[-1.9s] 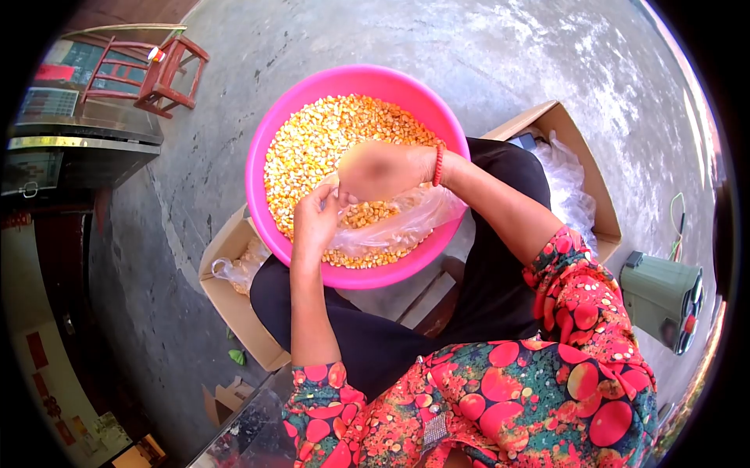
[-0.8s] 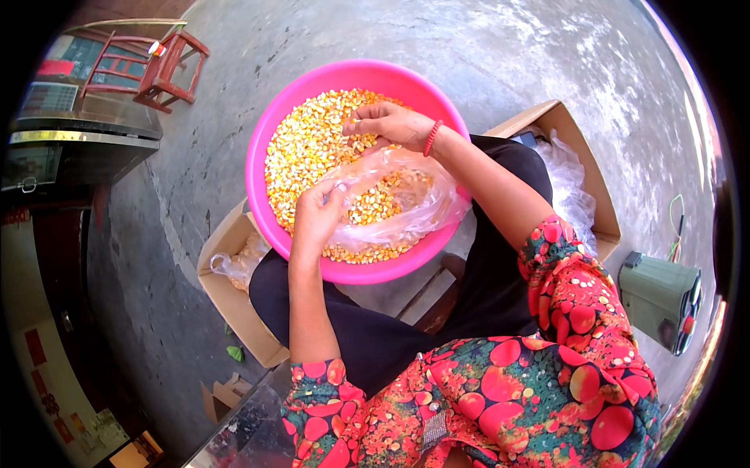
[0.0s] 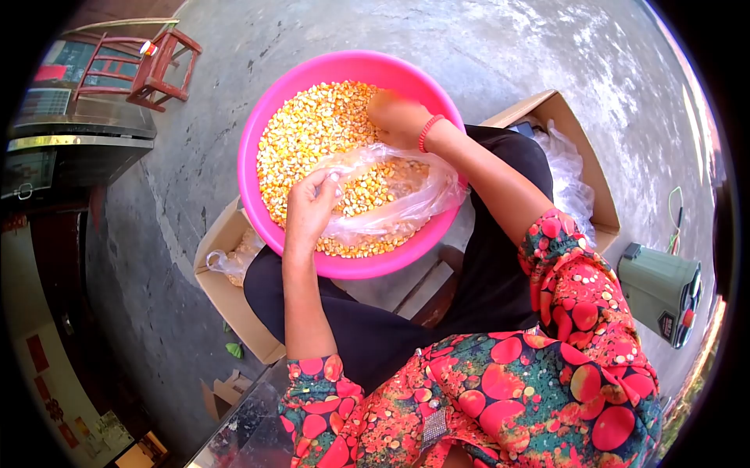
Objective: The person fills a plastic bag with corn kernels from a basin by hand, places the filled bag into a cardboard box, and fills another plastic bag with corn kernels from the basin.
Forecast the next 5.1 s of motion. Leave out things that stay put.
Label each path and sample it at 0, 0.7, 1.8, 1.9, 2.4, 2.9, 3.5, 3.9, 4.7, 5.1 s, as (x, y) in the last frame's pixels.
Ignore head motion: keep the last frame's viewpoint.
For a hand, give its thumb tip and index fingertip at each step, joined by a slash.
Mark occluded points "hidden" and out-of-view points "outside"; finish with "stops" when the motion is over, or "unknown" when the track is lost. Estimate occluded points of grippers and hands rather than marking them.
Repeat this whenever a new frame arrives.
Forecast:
clear plastic bag of corn kernels: (387, 194) (383, 193) (342, 153) (342, 150) (355, 178) (363, 201) (371, 196) (373, 202) (368, 201) (374, 202)
left hand: (334, 175)/(343, 174) (329, 173)/(337, 175) (262, 167)/(279, 155) (261, 167)/(277, 156) (275, 180)/(290, 175) (308, 175)/(317, 170) (318, 197)/(335, 186) (336, 187)/(333, 173) (315, 177)/(306, 157) (333, 189)/(324, 178)
right hand: (371, 130)/(371, 122) (344, 119)/(341, 127) (357, 84)/(342, 83) (360, 81)/(344, 81) (370, 139)/(347, 134) (380, 163)/(380, 166) (352, 132)/(342, 127) (351, 148)/(348, 143) (339, 164)/(331, 166) (375, 166)/(380, 165)

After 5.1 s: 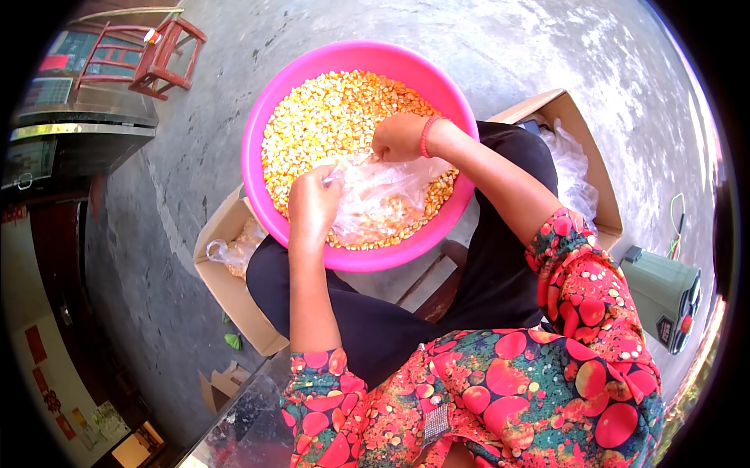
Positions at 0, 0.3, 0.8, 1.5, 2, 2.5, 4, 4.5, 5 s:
left hand: (340, 180)/(331, 168) (337, 173)/(334, 170) (315, 169)/(314, 151) (331, 177)/(338, 152) (346, 185)/(356, 167) (316, 174)/(317, 147) (316, 175)/(313, 145) (308, 175)/(306, 142) (337, 178)/(335, 156)
right hand: (383, 158)/(388, 157) (357, 119)/(361, 111) (335, 118)/(337, 128) (350, 106)/(345, 103) (337, 146)/(341, 148) (329, 107)/(318, 122) (327, 140)/(316, 147) (352, 140)/(347, 129) (350, 109)/(355, 117)

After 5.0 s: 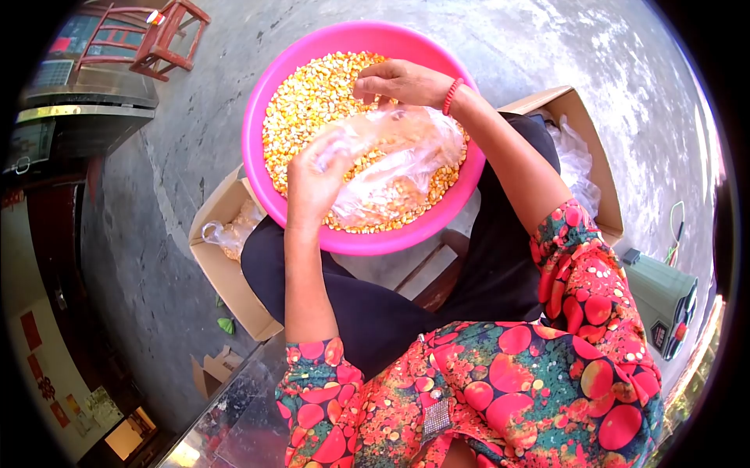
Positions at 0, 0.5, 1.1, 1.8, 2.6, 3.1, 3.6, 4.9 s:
clear plastic bag of corn kernels: (389, 161) (390, 178) (381, 178) (386, 179) (376, 174) (368, 159) (369, 160) (384, 150)
left hand: (341, 158)/(339, 135) (369, 169)/(366, 161) (326, 139)/(332, 145) (358, 161)/(362, 160) (321, 139)/(327, 140) (299, 139)/(301, 133) (292, 135)/(293, 121) (313, 155)/(312, 115)
right hand: (357, 88)/(362, 96) (354, 136)/(357, 127) (334, 139)/(329, 147) (357, 126)/(368, 116) (334, 142)/(326, 149) (371, 117)/(371, 105) (380, 127)/(357, 107) (383, 53)/(364, 64)

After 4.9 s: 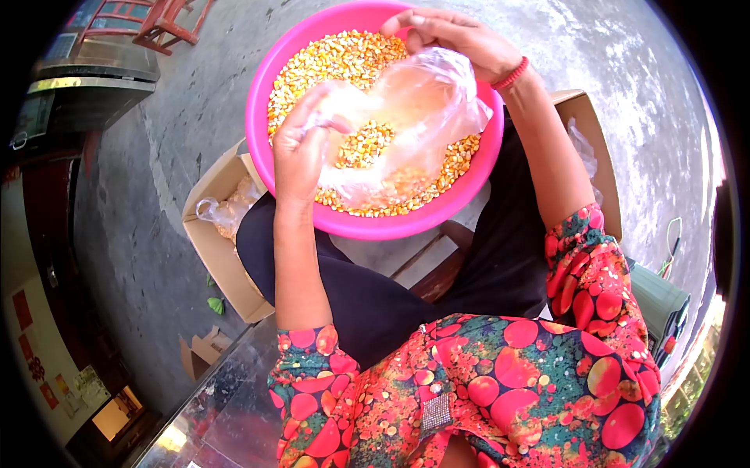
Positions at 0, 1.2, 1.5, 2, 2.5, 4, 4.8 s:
clear plastic bag of corn kernels: (398, 131) (393, 151) (381, 173) (385, 145) (383, 148) (360, 148) (389, 254)
left hand: (324, 130)/(325, 88) (348, 126)/(349, 108) (343, 123)/(354, 109) (322, 123)/(339, 100) (317, 127)/(327, 97) (249, 150)/(253, 103) (223, 181)/(235, 121)
right hand: (410, 31)/(387, 41) (331, 23)/(313, 43) (329, 129)/(330, 139) (382, 73)/(380, 70) (373, 117)/(364, 115) (443, 25)/(432, 22) (456, 167)/(379, 111)

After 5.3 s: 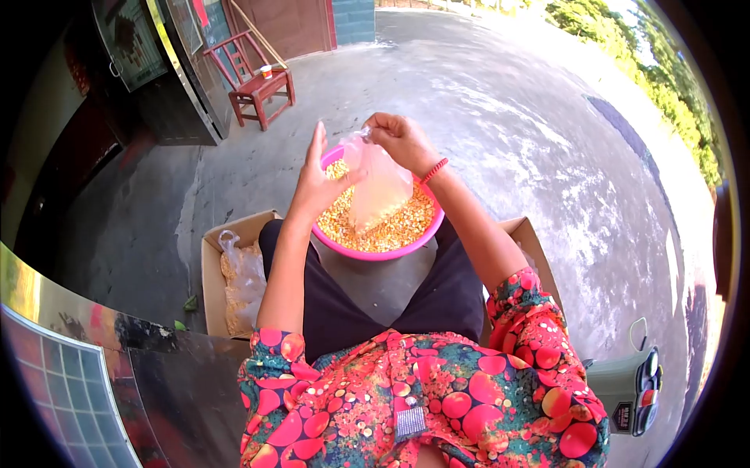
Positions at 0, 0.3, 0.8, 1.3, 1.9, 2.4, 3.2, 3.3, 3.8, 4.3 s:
clear plastic bag of corn kernels: (377, 187) (381, 186) (396, 241) (402, 270) (408, 242) (239, 242) (258, 294) (254, 290) stops
left hand: (360, 167)/(320, 125) (400, 224)/(388, 187) (393, 236)/(397, 229) (407, 250)/(413, 259) (386, 194)/(396, 204) (229, 187)/(242, 206) (284, 300)/(278, 298) (283, 294)/(273, 295) (291, 300)/(287, 303) (293, 282)/(293, 284)
right hand: (369, 133)/(365, 136) (322, 131)/(313, 130) (342, 128)/(326, 119) (371, 267)/(358, 285) (440, 224)/(405, 224) (419, 242)/(401, 247) (400, 260)/(392, 263) (404, 262)/(397, 265) (411, 261)/(405, 262) (502, 238)/(498, 238)

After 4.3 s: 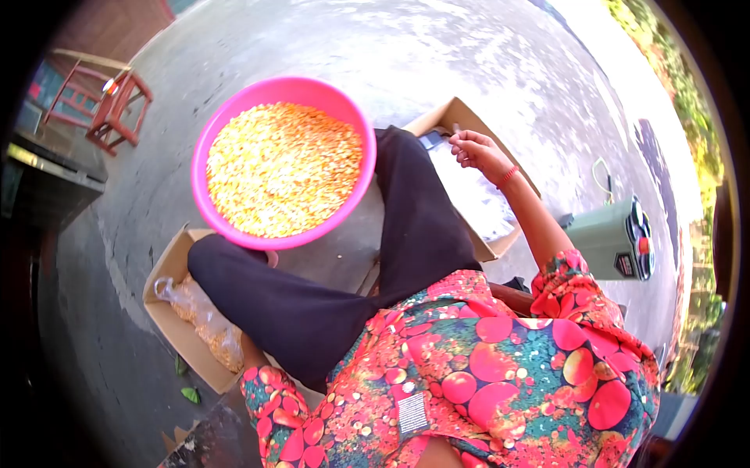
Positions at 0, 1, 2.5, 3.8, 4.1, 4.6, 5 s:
empty clear plastic bag: hidden (498, 159) (401, 236) (412, 225) (402, 204) (389, 191) (349, 211)
left hand: (249, 288)/(250, 290) (227, 213)/(230, 201) (380, 257)/(376, 240) (362, 197)/(354, 194) (321, 213)/(318, 198) (337, 233)/(337, 227) (275, 229)/(284, 229)
right hand: (459, 140)/(453, 142) (516, 149)/(511, 150) (410, 188)/(389, 157) (480, 255)/(447, 250) (454, 192)/(424, 153) (448, 161)/(421, 139) (412, 193)/(401, 179)

